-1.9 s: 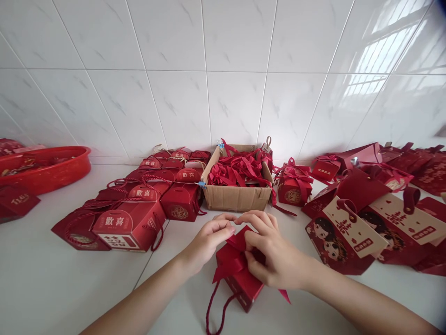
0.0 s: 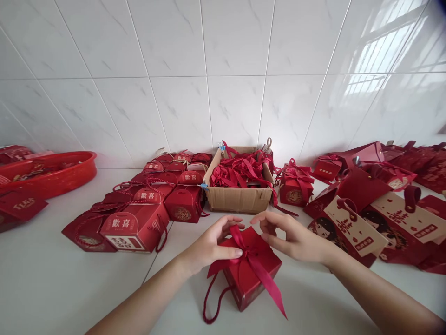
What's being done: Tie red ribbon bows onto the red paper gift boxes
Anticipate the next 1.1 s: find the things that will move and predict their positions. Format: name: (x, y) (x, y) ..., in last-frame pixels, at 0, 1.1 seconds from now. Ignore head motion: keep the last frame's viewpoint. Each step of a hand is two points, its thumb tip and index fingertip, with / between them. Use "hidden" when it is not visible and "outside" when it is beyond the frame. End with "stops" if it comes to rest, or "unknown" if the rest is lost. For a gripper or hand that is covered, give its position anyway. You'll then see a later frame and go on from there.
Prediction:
red gift box with ribbon bow: (249, 266) (256, 276)
left hand: (242, 254)/(243, 223) (239, 225)/(238, 235)
right hand: (265, 236)/(252, 228) (291, 322)/(253, 230)

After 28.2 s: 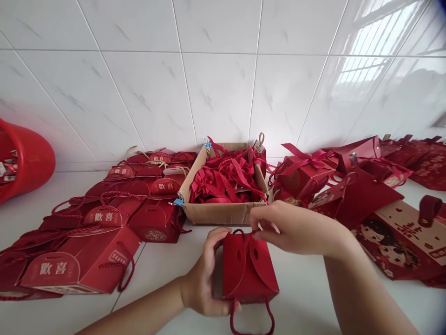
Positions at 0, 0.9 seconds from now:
red gift box with gold lettering and rope handles: (248, 268) (255, 282)
left hand: (236, 317)/(225, 234) outside/(240, 258)
right hand: (262, 230)/(261, 236) (227, 195)/(244, 214)

